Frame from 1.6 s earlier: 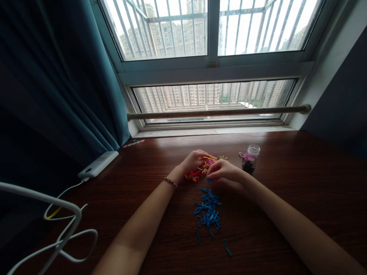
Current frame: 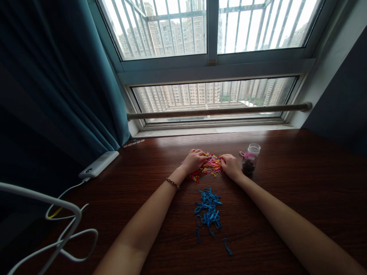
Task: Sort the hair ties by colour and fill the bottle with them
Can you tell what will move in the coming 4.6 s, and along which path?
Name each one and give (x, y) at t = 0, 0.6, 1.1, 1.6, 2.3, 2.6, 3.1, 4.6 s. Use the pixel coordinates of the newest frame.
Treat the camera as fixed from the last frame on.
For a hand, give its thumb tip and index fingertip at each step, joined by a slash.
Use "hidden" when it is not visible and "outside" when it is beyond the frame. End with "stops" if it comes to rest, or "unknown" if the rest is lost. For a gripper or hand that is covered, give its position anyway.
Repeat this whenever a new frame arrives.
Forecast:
left hand: (207, 161)/(209, 160) (202, 158)/(203, 156) (205, 156)/(205, 155) (209, 184)/(209, 186) (205, 162)/(209, 163) (203, 160)/(208, 160) (207, 167)/(208, 166) (206, 162)/(213, 162)
right hand: (222, 159)/(218, 160) (224, 160)/(220, 157) (224, 156)/(221, 154) (224, 156)/(220, 154) (213, 163)/(211, 162) (204, 180)/(202, 182) (215, 159)/(211, 156) (222, 153)/(217, 157)

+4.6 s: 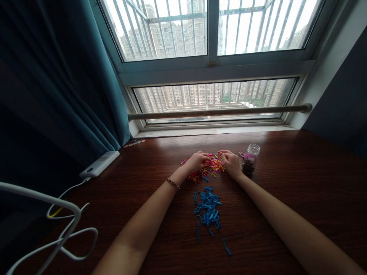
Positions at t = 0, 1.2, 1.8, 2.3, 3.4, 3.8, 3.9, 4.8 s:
left hand: (206, 162)/(213, 162) (201, 158)/(204, 157) (205, 174)/(206, 171) (204, 176)/(206, 175) (201, 174)/(201, 172) (191, 161)/(191, 159) (188, 162)/(187, 159) (194, 150)/(197, 150)
right hand: (222, 153)/(217, 157) (214, 161)/(211, 162) (216, 156)/(211, 160) (218, 152)/(213, 157) (208, 180)/(210, 181) (215, 160)/(218, 164) (219, 159)/(222, 160) (216, 154)/(213, 153)

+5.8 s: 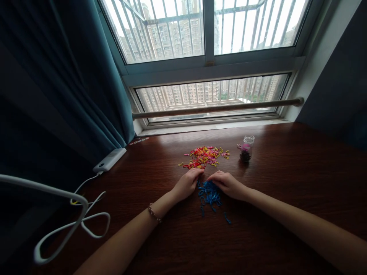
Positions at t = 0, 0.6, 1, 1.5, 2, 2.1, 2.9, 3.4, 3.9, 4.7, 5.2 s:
clear plastic bottle: (247, 149) (247, 149) (247, 149) (247, 149) (247, 149) (247, 149) (230, 155) (195, 174) (201, 171) (204, 177) (204, 177)
bunch of blue hair ties: (210, 194) (213, 201) (210, 191) (211, 193) (215, 189) (215, 190) (215, 190) (213, 189) (210, 188) (214, 186) (215, 185)
left hand: (200, 176)/(206, 172) (204, 224)/(215, 181) (210, 199)/(210, 176) (210, 205)/(211, 189) (210, 194)/(213, 182) (210, 194)/(212, 180) (209, 190)/(207, 173) (200, 178)/(197, 166) (200, 176)/(197, 164) (204, 182)/(204, 170) (204, 183)/(204, 170)
right hand: (213, 181)/(207, 181) (235, 228)/(210, 190) (219, 195)/(214, 178) (216, 203)/(212, 190) (221, 183)/(221, 178) (231, 168)/(235, 163) (230, 168)/(236, 152) (216, 198)/(214, 179) (218, 191)/(216, 187) (220, 179)/(220, 175) (221, 178)/(220, 175)

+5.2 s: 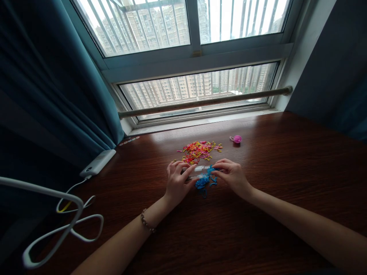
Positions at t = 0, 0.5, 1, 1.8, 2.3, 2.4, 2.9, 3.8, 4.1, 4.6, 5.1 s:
clear plastic bottle: (196, 173) (196, 173) (197, 173) (198, 173) (183, 164) (182, 164) (199, 176) (221, 162) (223, 162) (220, 164) (219, 171)
bunch of blue hair ties: (206, 180) (206, 179) (206, 179) (205, 180) (201, 184) (201, 184) (201, 184) (210, 176) (206, 171) (197, 161) (204, 166)
left hand: (197, 178)/(196, 166) (198, 179)/(197, 166) (198, 180)/(197, 167) (199, 180)/(197, 167) (187, 168)/(185, 162) (184, 167)/(185, 161) (200, 184)/(201, 165) (205, 181)/(206, 180) (204, 175)/(205, 174) (200, 165)/(202, 163) (202, 171)/(204, 166)
right hand: (213, 172)/(212, 169) (213, 172)/(212, 169) (214, 172)/(215, 169) (215, 175)/(217, 168) (216, 176)/(213, 167) (216, 177)/(211, 169) (207, 191)/(204, 169) (227, 175)/(225, 160) (231, 172)/(226, 158) (232, 174)/(224, 160) (229, 179)/(220, 165)

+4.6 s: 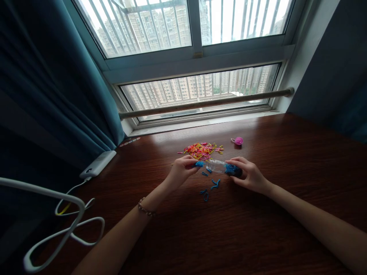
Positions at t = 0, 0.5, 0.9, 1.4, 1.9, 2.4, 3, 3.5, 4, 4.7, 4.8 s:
clear plastic bottle: (222, 167) (221, 175) (221, 173) (221, 173) (222, 172) (228, 159) (226, 162) (224, 168) (220, 175) (213, 170) (212, 169)
bunch of blue hair ties: (200, 164) (206, 170) (210, 170) (211, 169) (214, 170) (228, 159) (226, 162) (224, 167) (220, 175) (215, 172) (213, 172)
left hand: (201, 168)/(204, 165) (204, 174)/(205, 168) (204, 172)/(205, 166) (204, 169)/(205, 168) (204, 168)/(204, 160) (205, 176)/(213, 168) (207, 170)/(207, 171) (199, 165)/(199, 163) (205, 172)/(204, 167) (216, 181)/(217, 166) (215, 178)/(215, 166)
right hand: (234, 177)/(226, 163) (231, 183)/(222, 168) (231, 183)/(223, 168) (231, 183)/(223, 168) (231, 183)/(223, 167) (234, 170)/(232, 156) (232, 173)/(228, 159) (232, 177)/(226, 163) (230, 184)/(221, 169) (224, 184)/(219, 168) (220, 183)/(218, 169)

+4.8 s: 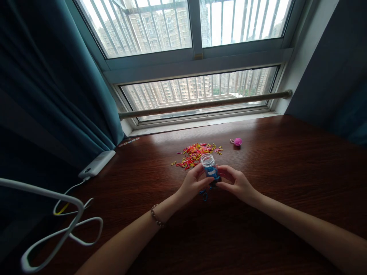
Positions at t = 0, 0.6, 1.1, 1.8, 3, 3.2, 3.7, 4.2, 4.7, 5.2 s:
clear plastic bottle: (210, 169) (197, 163) (199, 165) (202, 168) (227, 145) (237, 145) stops
bunch of blue hair ties: (212, 172) (192, 165) (194, 166) (199, 170) (226, 150) (235, 149) (238, 146) stops
left hand: (213, 178)/(213, 166) (198, 168)/(195, 158) (199, 169)/(197, 159) (205, 175)/(202, 163) (211, 182)/(209, 163) (212, 183)/(212, 166) (211, 182)/(212, 168) (193, 165)/(196, 161) (176, 162)/(180, 159) (181, 162)/(181, 160)
right hand: (219, 183)/(217, 169) (204, 202)/(200, 189) (207, 192)/(202, 192) (214, 163)/(214, 159) (225, 148)/(228, 140) (235, 144)/(239, 138) (236, 141)/(244, 129) (236, 143)/(242, 130) (227, 144)/(232, 127) (209, 173)/(206, 165)

